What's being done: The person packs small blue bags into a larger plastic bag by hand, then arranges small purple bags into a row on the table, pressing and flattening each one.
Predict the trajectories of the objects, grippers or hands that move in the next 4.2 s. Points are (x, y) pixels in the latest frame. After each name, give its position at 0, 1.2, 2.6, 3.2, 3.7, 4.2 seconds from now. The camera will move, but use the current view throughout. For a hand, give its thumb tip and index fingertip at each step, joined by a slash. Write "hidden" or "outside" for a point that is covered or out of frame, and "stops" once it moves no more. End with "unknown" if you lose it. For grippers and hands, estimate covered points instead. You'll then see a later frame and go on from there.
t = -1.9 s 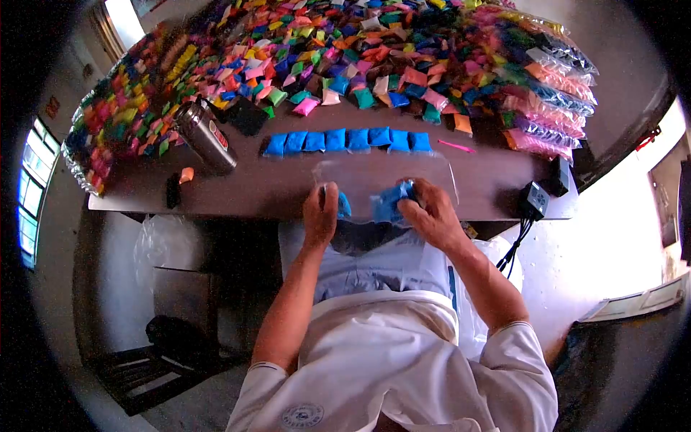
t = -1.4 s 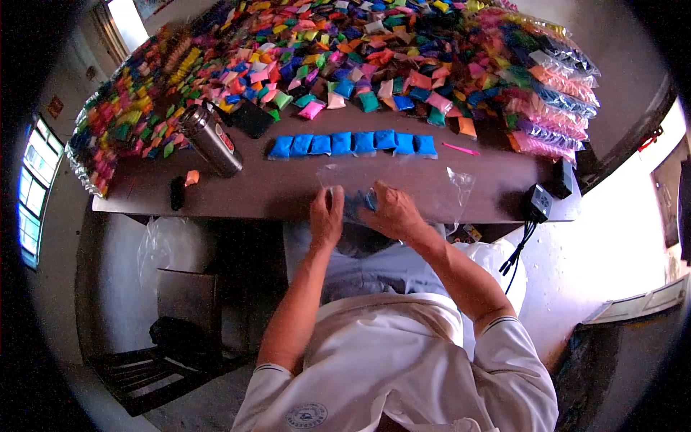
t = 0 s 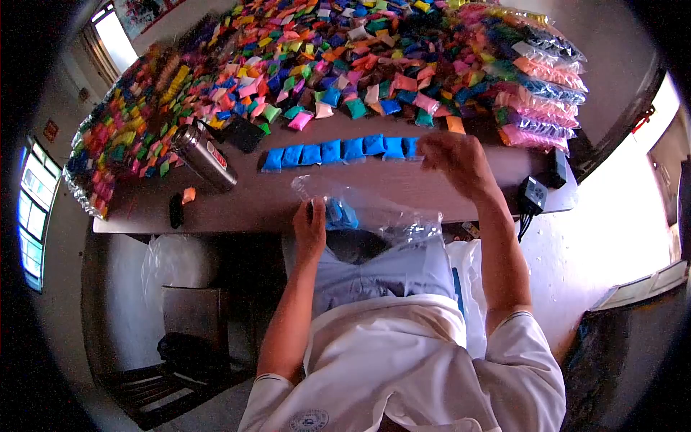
large clear plastic bag: (369, 210) (369, 214) (371, 193) (369, 198) stops
pair of small blue bags: (403, 148) (394, 145) (374, 202) (369, 212) stops
right hand: (426, 150)/(420, 149) (401, 156)/(389, 133) (375, 210)/(381, 199) (368, 223)/(373, 205) (375, 227)/(379, 209) (379, 228)/(383, 216)

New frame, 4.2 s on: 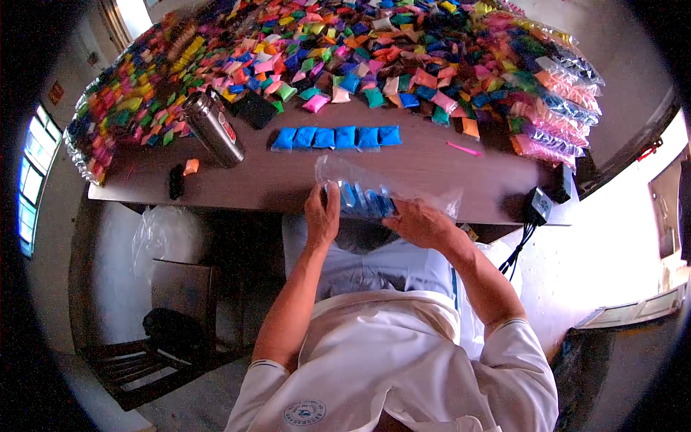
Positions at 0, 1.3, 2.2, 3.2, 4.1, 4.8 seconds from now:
large clear plastic bag: (384, 191) (377, 196) (373, 192) (383, 171) (383, 178) (385, 181)
pair of small blue bags: (358, 198) (358, 200) (358, 198) (364, 183) (365, 185) (367, 188)
pair of small blue bags: (381, 204) (376, 203) (376, 202) (387, 185) (383, 187) (382, 190)
pair of small blue bags: (378, 136) (373, 134) (381, 110) (410, 165) (405, 170) (399, 189)
left hand: (334, 185)/(333, 185) (332, 188)/(331, 188) (335, 186)/(333, 185) (337, 167)/(339, 172) (341, 174)/(340, 174) (342, 176)/(341, 175)
right hand: (390, 219)/(394, 208) (392, 140)/(387, 126) (382, 121)/(380, 113) (412, 178)/(417, 158) (407, 183)/(412, 166) (409, 202)/(405, 182)

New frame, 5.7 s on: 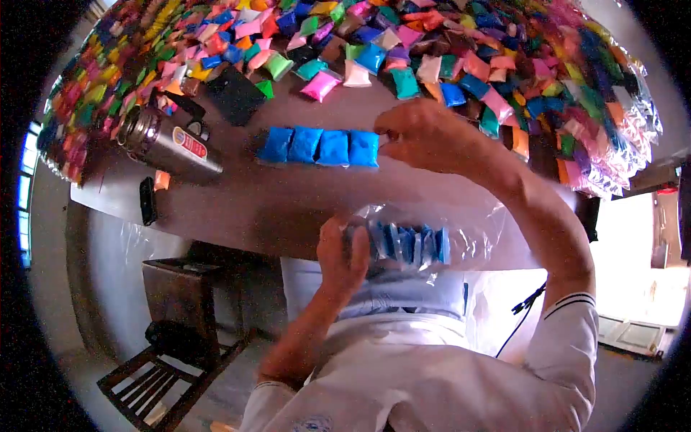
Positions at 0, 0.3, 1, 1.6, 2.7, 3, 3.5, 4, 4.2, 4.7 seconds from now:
pair of small blue bags: (349, 149) (339, 150) (339, 139) (484, 263) (454, 246) stops
small blue bag: (304, 146) (304, 146) (304, 146) (304, 146) (304, 146) (304, 146) (294, 152) (328, 137) (387, 114) (507, 252)
right hand: (388, 144)/(382, 131) (360, 167)/(350, 136) (353, 149)/(329, 116) (483, 283)/(476, 245) (533, 210)/(522, 212) (476, 140)/(469, 129) (291, 159)/(291, 145) (333, 143)/(338, 123) (393, 133)/(396, 101) (500, 260)/(514, 252)

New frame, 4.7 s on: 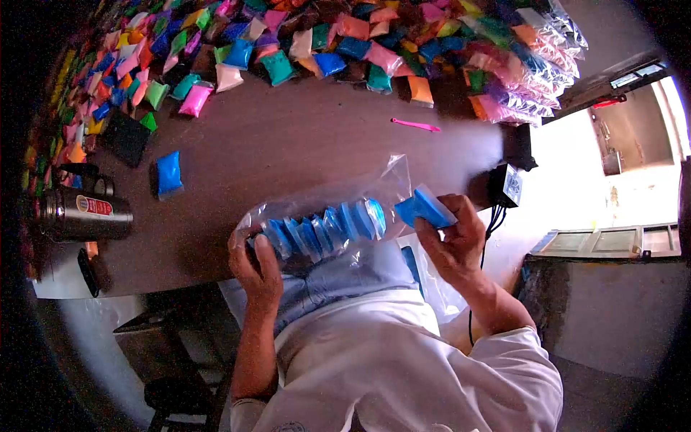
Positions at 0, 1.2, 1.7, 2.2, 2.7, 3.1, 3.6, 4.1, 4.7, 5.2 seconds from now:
large clear plastic bag: (327, 219) (330, 223) (324, 226) (334, 226) (332, 219) (331, 217) (331, 220) (328, 218) (316, 183) (316, 175)
small blue bag: (424, 210) (383, 216) (378, 220) (385, 219) (387, 216) hidden hidden hidden hidden hidden
small blue bag: (168, 174) (168, 174) (168, 174) (163, 126) (428, 213) (408, 211) (396, 206) (398, 215) hidden hidden
left hand: (259, 237)/(257, 224) (261, 239)/(255, 226) (265, 237)/(254, 226) (268, 239)/(261, 228) (261, 239)/(256, 224) (263, 239)/(256, 225) (264, 237)/(256, 224) (258, 235)/(254, 225) (229, 183)/(240, 194) (222, 189)/(226, 188)
right hand: (416, 222)/(431, 209) (433, 200)/(429, 192) (163, 179)/(163, 167) (168, 144)/(167, 125) (432, 215)/(435, 195) (403, 216)/(410, 197) (398, 210)/(404, 208) (413, 240)/(411, 185) (395, 178)/(402, 183) (385, 193)/(384, 150)

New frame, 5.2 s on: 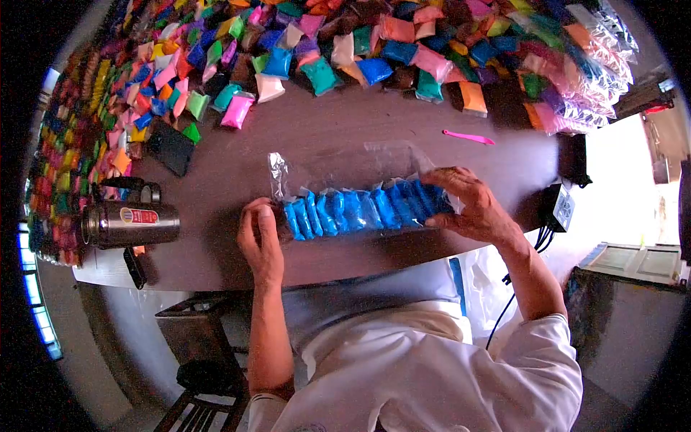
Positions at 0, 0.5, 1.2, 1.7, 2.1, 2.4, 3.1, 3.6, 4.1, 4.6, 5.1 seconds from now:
large clear plastic bag: (360, 197) (337, 203) (355, 201) (355, 192) (357, 211) (359, 214) (367, 206) (359, 212) (357, 220) (365, 212) (363, 213)
left hand: (265, 208)/(270, 204) (269, 209)/(269, 204) (270, 212)/(269, 209) (271, 211)/(269, 207) (253, 220)/(261, 214) (282, 226)/(277, 218) (340, 207)/(332, 205) (342, 215)/(333, 210) (338, 215)/(330, 215) stops
right hand: (430, 217)/(432, 171) (365, 234)/(360, 172) (325, 246)/(295, 201) (315, 256)/(293, 223) (459, 156)/(447, 141) (426, 220)/(417, 176) (404, 208)/(396, 183) (378, 215)/(366, 197) (368, 216)/(355, 204) (418, 204)/(415, 183) (403, 205)/(399, 191)

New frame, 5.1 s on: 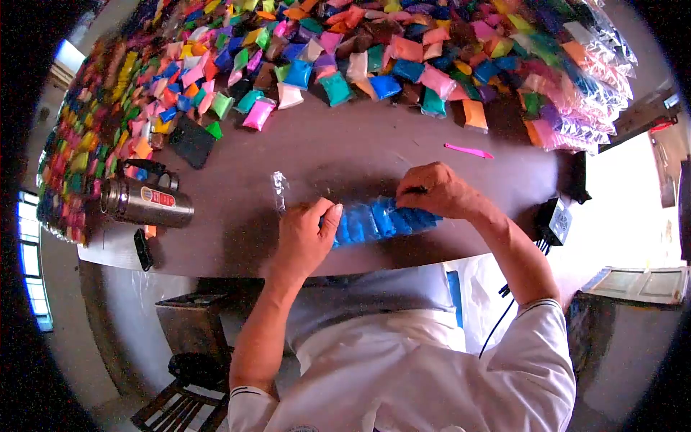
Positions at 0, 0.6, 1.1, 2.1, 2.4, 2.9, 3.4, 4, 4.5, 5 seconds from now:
large clear plastic bag: (364, 210) (364, 206) (365, 208) (369, 207) (371, 207) (370, 205) (360, 204) (353, 221) (351, 225) (343, 229)
left hand: (339, 208)/(332, 214) (339, 208)/(332, 214) (339, 208)/(332, 214) (339, 208)/(331, 215) (338, 208)/(332, 214) (339, 207)/(332, 215) (341, 208)/(333, 211) (339, 208)/(335, 207) (337, 216)/(333, 212) (301, 214)/(300, 207)
right hand: (402, 207)/(399, 195) (396, 171)/(392, 154) (425, 186)/(424, 180) (434, 176)/(431, 169) (435, 178)/(439, 170) (445, 158)/(443, 154) (381, 164)/(378, 148) (346, 191)/(351, 190) (361, 212)/(352, 208) (372, 220)/(359, 215)

